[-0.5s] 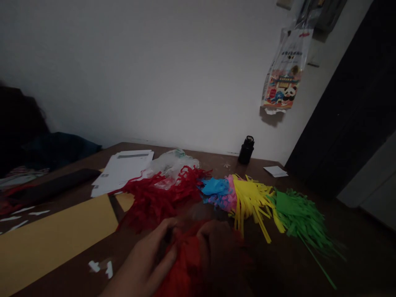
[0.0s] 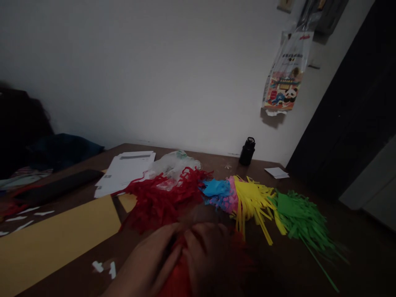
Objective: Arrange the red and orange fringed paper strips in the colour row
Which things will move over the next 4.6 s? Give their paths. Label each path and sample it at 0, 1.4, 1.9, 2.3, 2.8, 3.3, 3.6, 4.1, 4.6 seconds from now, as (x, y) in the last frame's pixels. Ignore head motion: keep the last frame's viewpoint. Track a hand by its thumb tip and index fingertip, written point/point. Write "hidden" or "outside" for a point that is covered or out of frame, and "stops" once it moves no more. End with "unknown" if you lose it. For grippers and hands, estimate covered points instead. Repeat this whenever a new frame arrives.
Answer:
orange fringed paper bundle: (179, 272) (175, 223) (185, 190) (190, 171) (203, 175) stops
orange fringed paper strip: hidden (232, 218) (247, 217) (258, 221) (222, 248) (178, 242) (150, 274) (170, 257) (174, 254)
left hand: (178, 244)/(185, 232) (143, 204)/(137, 205) unknown
right hand: (194, 243)/(186, 236) (249, 212)/(246, 222) (278, 207)/(271, 212) (286, 213)/(277, 216) (238, 237)/(238, 226) (229, 259)/(211, 240) (189, 264)/(185, 257) (208, 269)/(200, 258) (203, 276)/(203, 280)

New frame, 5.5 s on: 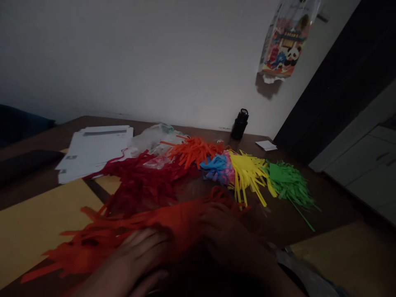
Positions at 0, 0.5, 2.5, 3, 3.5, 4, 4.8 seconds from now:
orange fringed paper strip: (176, 226) (179, 231) (160, 242) (173, 230) (172, 235) stops
left hand: (165, 271)/(173, 246) (165, 257)/(177, 256) unknown
right hand: (204, 240)/(197, 237) (201, 247)/(192, 250) (188, 232)/(187, 240) (184, 236)/(185, 237) (199, 222)/(196, 225) (179, 228)/(180, 235) (192, 229)/(189, 234)

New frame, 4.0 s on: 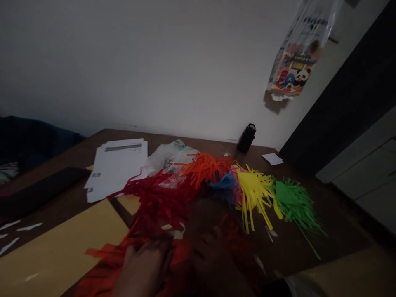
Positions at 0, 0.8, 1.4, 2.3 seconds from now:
left hand: (168, 247)/(171, 247) (165, 264)/(172, 262) (169, 261)/(178, 260) (165, 261)/(171, 264)
right hand: (193, 251)/(194, 259) (203, 250)/(201, 255) (188, 256)/(191, 258) (197, 251)/(196, 256)

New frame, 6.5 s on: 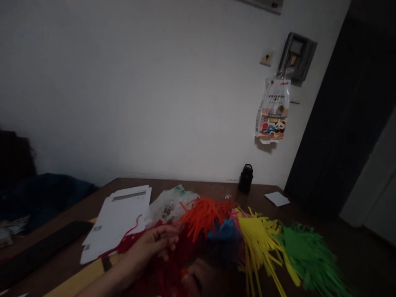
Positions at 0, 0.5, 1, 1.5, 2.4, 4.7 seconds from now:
orange fringed paper strip: (181, 282) outside outside outside outside outside
left hand: (178, 235)/(177, 235) (180, 275)/(180, 271) (178, 285)/(184, 283) (178, 279)/(176, 294) (179, 267)/(175, 280) outside
right hand: (178, 286)/(179, 276) (177, 292)/(179, 273) (177, 295)/(180, 274) unknown

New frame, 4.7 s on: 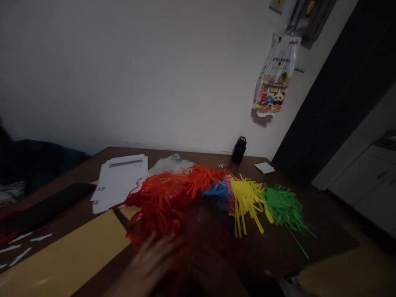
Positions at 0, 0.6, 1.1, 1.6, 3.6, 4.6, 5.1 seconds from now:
orange fringed paper strip: (189, 252) (192, 256) (188, 255) (191, 253) (178, 256) (186, 270) (185, 270)
left hand: (159, 275)/(175, 256) (177, 247)/(182, 252) (177, 245)/(182, 240) (181, 257)/(186, 264) (132, 251)/(142, 238) (173, 275)/(177, 275) (171, 272)/(182, 269)
right hand: (193, 276)/(185, 268) (215, 251)/(208, 258) (197, 258)/(193, 265) (187, 270)/(192, 261) (202, 255)/(196, 259) (197, 266)/(200, 272) (193, 265)/(195, 267)

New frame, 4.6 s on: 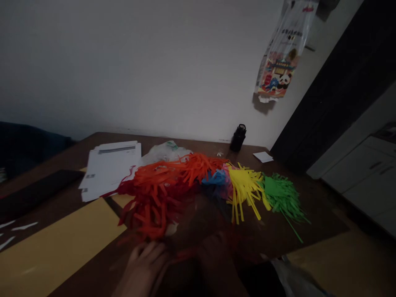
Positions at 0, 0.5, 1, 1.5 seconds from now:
left hand: (169, 260)/(174, 259) (167, 257)/(179, 253) (167, 267)/(173, 269) (169, 258)/(172, 263)
right hand: (194, 251)/(196, 256) (190, 250)/(191, 252) (185, 254)/(189, 261) (186, 257)/(187, 267)

